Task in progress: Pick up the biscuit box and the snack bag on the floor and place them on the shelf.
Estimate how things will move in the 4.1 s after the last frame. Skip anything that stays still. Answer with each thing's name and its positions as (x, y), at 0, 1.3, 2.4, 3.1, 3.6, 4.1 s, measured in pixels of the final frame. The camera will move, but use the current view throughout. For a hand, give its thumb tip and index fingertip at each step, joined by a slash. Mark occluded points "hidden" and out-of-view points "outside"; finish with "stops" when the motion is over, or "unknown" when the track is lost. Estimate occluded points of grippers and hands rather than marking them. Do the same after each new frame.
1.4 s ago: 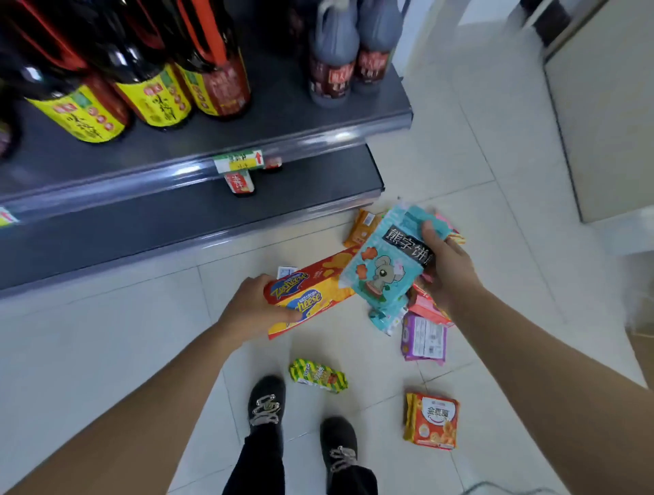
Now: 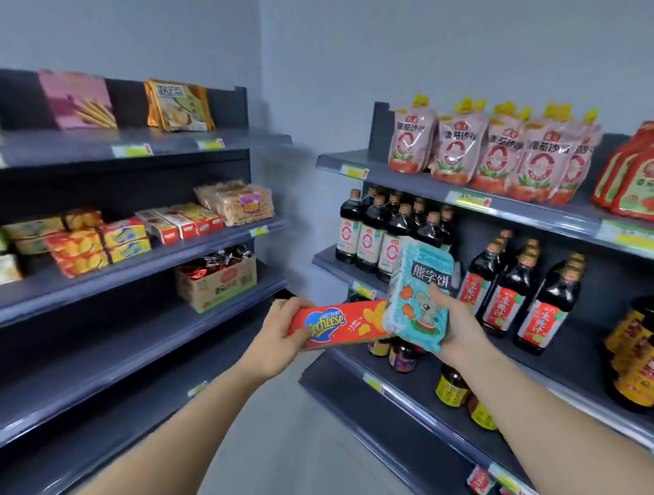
long red and yellow cheese biscuit box: (342, 324) (48, 201) outside outside outside outside
teal koala snack bag: (420, 295) (127, 144) outside outside outside outside
left hand: (316, 333)/(320, 313) (42, 244)/(1, 218) outside outside outside outside
right hand: (427, 287)/(412, 291) (121, 131)/(124, 145) outside outside outside outside

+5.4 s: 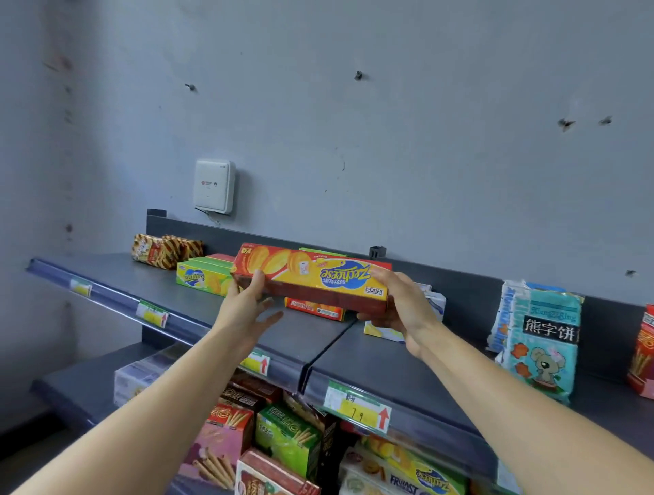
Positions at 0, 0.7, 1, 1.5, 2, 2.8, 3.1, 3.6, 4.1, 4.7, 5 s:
long red and yellow cheese biscuit box: (312, 278) (186, 269) (150, 255) (179, 236) (176, 264) (167, 275) (166, 275) (159, 275) hidden hidden hidden
left hand: (262, 272)/(262, 273) (154, 254)/(146, 262) (163, 254)/(177, 261) (195, 257)/(181, 229) (174, 279)/(183, 251) (164, 281)/(165, 250) (173, 278)/(172, 246) (248, 304)/(263, 285) outside unknown
right hand: (370, 270)/(368, 280) (244, 269)/(248, 285) (204, 278)/(207, 287) (208, 260)/(222, 248) (218, 258)/(228, 232) (213, 283)/(226, 274) (213, 284)/(227, 274) (267, 323)/(284, 316) outside unknown

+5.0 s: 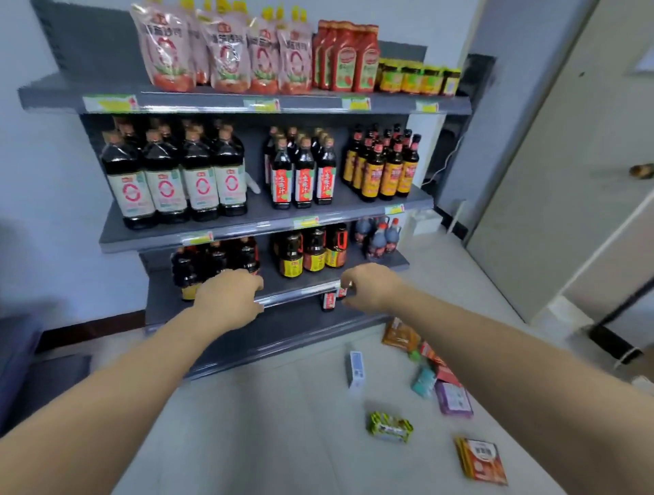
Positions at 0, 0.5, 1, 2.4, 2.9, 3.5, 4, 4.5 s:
pale blue Landy Castle biscuit box: (356, 368) (356, 368) hidden (358, 365) (381, 367) (396, 301) (387, 248) (325, 188)
teal koala snack bag: (424, 382) (424, 382) (424, 382) (425, 377) (413, 361) (417, 290) (414, 230) (366, 180)
left hand: (264, 303)/(260, 288) (359, 298)/(357, 293) (397, 312)/(394, 310) (368, 371)/(367, 353) (382, 361)/(375, 352) (394, 289)/(392, 289) (389, 237)/(379, 236) (335, 194)/(319, 188)
right hand: (342, 301)/(346, 290) (427, 314)/(429, 306) (449, 325)/(450, 323) (414, 378)/(432, 377) (417, 356)/(412, 363) (428, 291)/(416, 290) (413, 231)/(410, 230) (369, 172)/(356, 177)

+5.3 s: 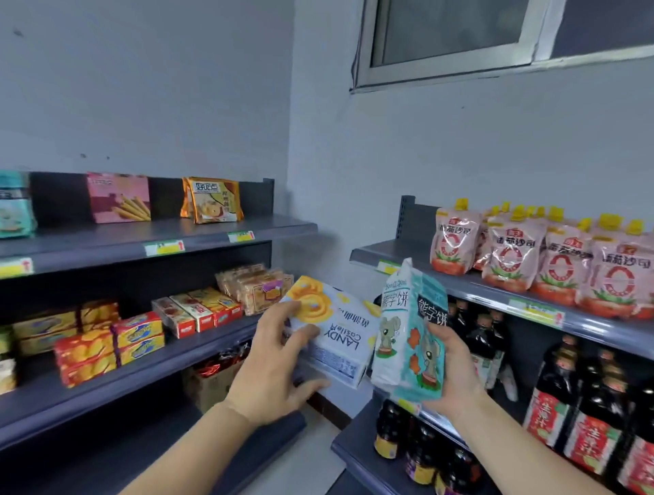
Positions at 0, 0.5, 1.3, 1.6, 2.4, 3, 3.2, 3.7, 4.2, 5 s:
pale blue Landy Castle biscuit box: (332, 330) (280, 316) (168, 331) (121, 368) outside outside outside outside outside outside
teal koala snack bag: (411, 332) (349, 296) (263, 293) (188, 308) outside outside outside outside outside (15, 212)
left hand: (324, 370)/(313, 330) (250, 319)/(245, 303) (142, 342)/(130, 319) (122, 334)/(88, 297) outside outside outside outside outside outside
right hand: (427, 339)/(394, 328) (360, 293)/(331, 284) (277, 299)/(245, 296) (200, 313)/(161, 318) outside outside outside/(5, 198) outside/(13, 189) outside/(1, 194) (16, 205)/(24, 206)

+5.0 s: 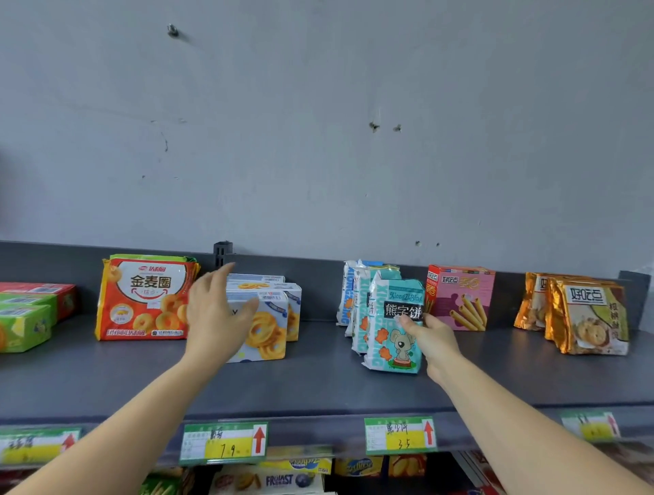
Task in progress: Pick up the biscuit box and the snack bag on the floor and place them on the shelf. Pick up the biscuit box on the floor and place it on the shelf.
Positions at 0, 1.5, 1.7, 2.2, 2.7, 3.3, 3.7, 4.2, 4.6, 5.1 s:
left hand: (252, 298)/(230, 263) outside unknown

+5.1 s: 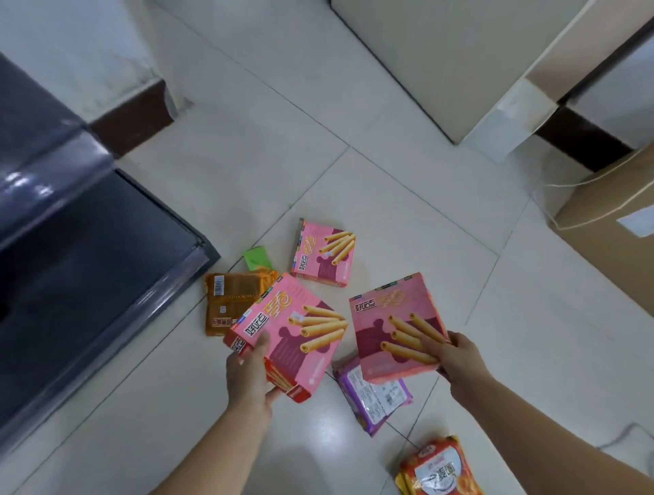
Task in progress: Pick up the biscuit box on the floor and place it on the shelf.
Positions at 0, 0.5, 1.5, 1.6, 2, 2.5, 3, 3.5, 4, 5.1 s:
pink egg roll biscuit box: (287, 336) (21, 450) hidden hidden hidden hidden hidden hidden hidden hidden
pink egg roll biscuit box: (400, 327) (391, 235) hidden hidden hidden hidden hidden hidden hidden hidden
right hand: (421, 342)/(428, 335) (533, 276)/(475, 231) unknown

